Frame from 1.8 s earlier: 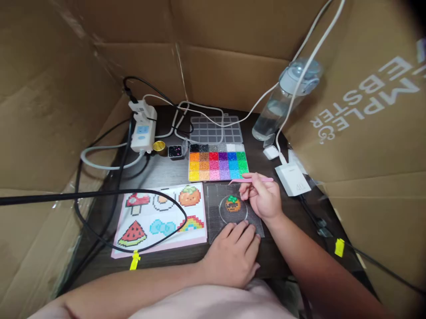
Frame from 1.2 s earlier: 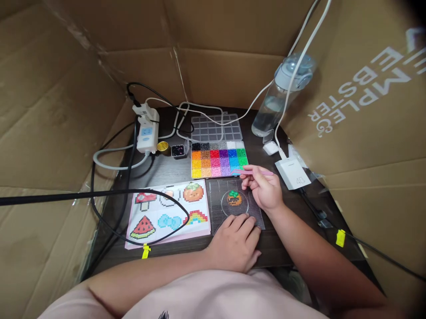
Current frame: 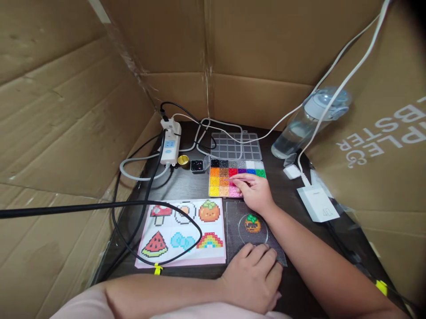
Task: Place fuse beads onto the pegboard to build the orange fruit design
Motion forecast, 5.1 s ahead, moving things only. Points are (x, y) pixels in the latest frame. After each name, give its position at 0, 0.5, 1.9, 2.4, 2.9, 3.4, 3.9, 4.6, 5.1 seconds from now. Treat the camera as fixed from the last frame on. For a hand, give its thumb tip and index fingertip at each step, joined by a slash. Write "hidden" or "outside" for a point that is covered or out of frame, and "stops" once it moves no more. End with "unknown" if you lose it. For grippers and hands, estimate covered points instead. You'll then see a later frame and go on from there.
pink tweezers: (240, 180) (240, 180) (280, 227) (276, 236) (274, 237) (275, 238) (294, 228) (301, 222) (264, 193)
left hand: (282, 294)/(280, 265) (282, 295)/(280, 265) (283, 288)/(283, 262) (281, 287)/(285, 265) (281, 286)/(282, 268) (281, 286)/(284, 266) (283, 289)/(284, 264) (280, 288)/(282, 263) (280, 284)/(279, 259)
right hand: (233, 179)/(230, 180) (232, 180)/(229, 181) (279, 225)/(271, 223) (275, 235)/(267, 232) (271, 236)/(263, 233) (271, 235)/(264, 231) (296, 226)/(291, 226) (308, 211)/(310, 191) (267, 190)/(271, 172)

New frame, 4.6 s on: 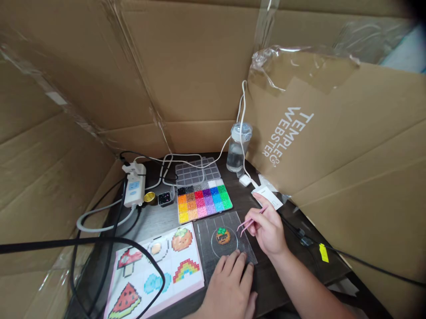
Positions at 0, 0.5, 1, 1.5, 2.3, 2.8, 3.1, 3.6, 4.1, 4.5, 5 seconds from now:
pink tweezers: (252, 221) (221, 206) (229, 201) (233, 198) (204, 202) (204, 202) (204, 203) (204, 202) (203, 202) (205, 202) (212, 191)
left hand: (259, 292)/(254, 266) (259, 288)/(252, 263) (260, 291)/(253, 265) (260, 295)/(254, 267) (261, 287)/(254, 271) (258, 280)/(256, 273) (259, 281)/(257, 272) (257, 279)/(255, 272) (258, 280)/(256, 273) (258, 282)/(256, 273) (260, 295)/(254, 268)
right hand: (250, 210)/(254, 194) (220, 204)/(224, 188) (231, 197)/(226, 198) (232, 196)/(233, 196) (197, 204)/(197, 204) (198, 205)/(197, 205) (198, 205)/(197, 204) (198, 205)/(197, 204) (198, 205)/(196, 205) (198, 205)/(197, 204) (206, 193)/(205, 192)

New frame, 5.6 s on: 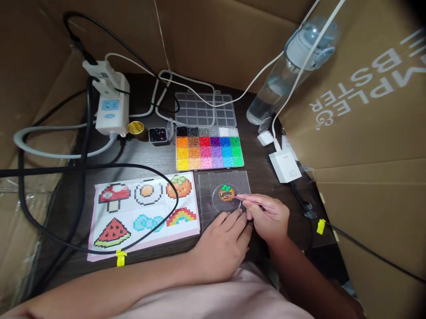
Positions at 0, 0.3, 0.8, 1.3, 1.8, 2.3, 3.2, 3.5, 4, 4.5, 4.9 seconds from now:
pink tweezers: (252, 203) (249, 205) (248, 204) (247, 203) (247, 203) (250, 200) (214, 145) (212, 154) stops
right hand: (245, 200)/(239, 200) (242, 201)/(236, 200) (242, 201)/(236, 200) (242, 201)/(236, 200) (242, 200)/(236, 199) (246, 198)/(242, 196) (204, 147)/(202, 148) (201, 154)/(199, 156) (200, 150)/(200, 152) stops

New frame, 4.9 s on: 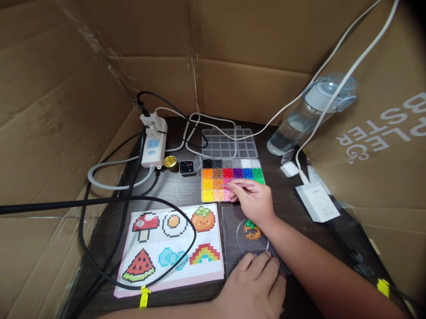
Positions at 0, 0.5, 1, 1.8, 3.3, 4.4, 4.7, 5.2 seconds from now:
pink tweezers: (239, 184) (239, 184) (239, 185) (281, 219) (278, 242) (288, 237) (299, 243) (291, 240)
left hand: (288, 303)/(284, 276) (287, 303)/(283, 275) (288, 303)/(283, 275) (287, 299)/(287, 274) (288, 305)/(287, 277) outside/(285, 292) (268, 269)/(264, 255) (272, 259)/(267, 246)
right hand: (228, 183)/(228, 184) (228, 183)/(228, 184) (228, 183)/(228, 185) (280, 217)/(273, 215) (273, 238)/(265, 236) (291, 236)/(285, 230) (299, 244)/(290, 232) (301, 241)/(292, 235)

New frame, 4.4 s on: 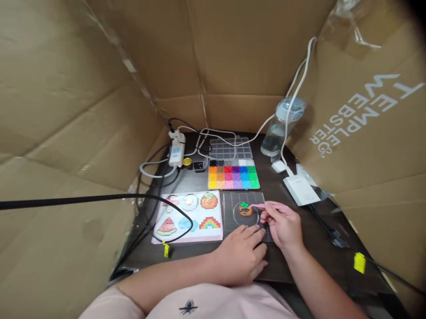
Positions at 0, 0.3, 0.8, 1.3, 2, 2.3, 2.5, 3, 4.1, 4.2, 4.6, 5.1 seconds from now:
pink tweezers: (265, 206) (273, 211) (266, 207) (267, 208) (266, 208) (266, 208) (266, 208) (266, 208) (267, 209) (268, 211) (265, 214) (263, 213)
left hand: (268, 264)/(266, 248) (249, 226)/(249, 219) (251, 217)/(249, 211) (254, 216)/(254, 215) (252, 214)/(254, 216) (252, 214)/(254, 217) (252, 214)/(254, 217) (251, 215)/(254, 217) (254, 228)/(258, 229) (259, 237)/(266, 239) (261, 241)/(266, 240) (261, 242)/(265, 240)
right hand: (265, 203)/(265, 204) (271, 209)/(270, 207) (270, 205)/(268, 205) (270, 206)/(268, 205) (270, 206)/(267, 207) (269, 206)/(267, 206) (269, 206)/(267, 207) (268, 206)/(267, 207) (269, 207)/(267, 207) (263, 209)/(260, 208) (257, 212)/(253, 212) (257, 211)/(253, 212)

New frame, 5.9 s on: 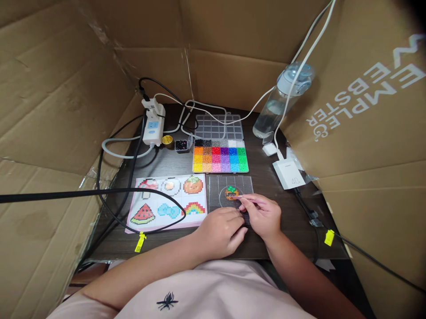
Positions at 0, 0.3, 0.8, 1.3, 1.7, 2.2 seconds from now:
pink tweezers: (246, 198) (248, 199) (253, 192) (270, 187) (266, 178) (229, 147)
left hand: (246, 229)/(248, 227) (246, 230)/(248, 228) (246, 228)/(248, 228) (249, 236)/(245, 237) (263, 255)/(263, 244) (264, 265)/(264, 229)
right hand: (243, 198)/(239, 198) (243, 198)/(240, 198) (257, 189)/(255, 188) (276, 186)/(272, 185) (277, 175)/(270, 172) (220, 148)/(221, 150)

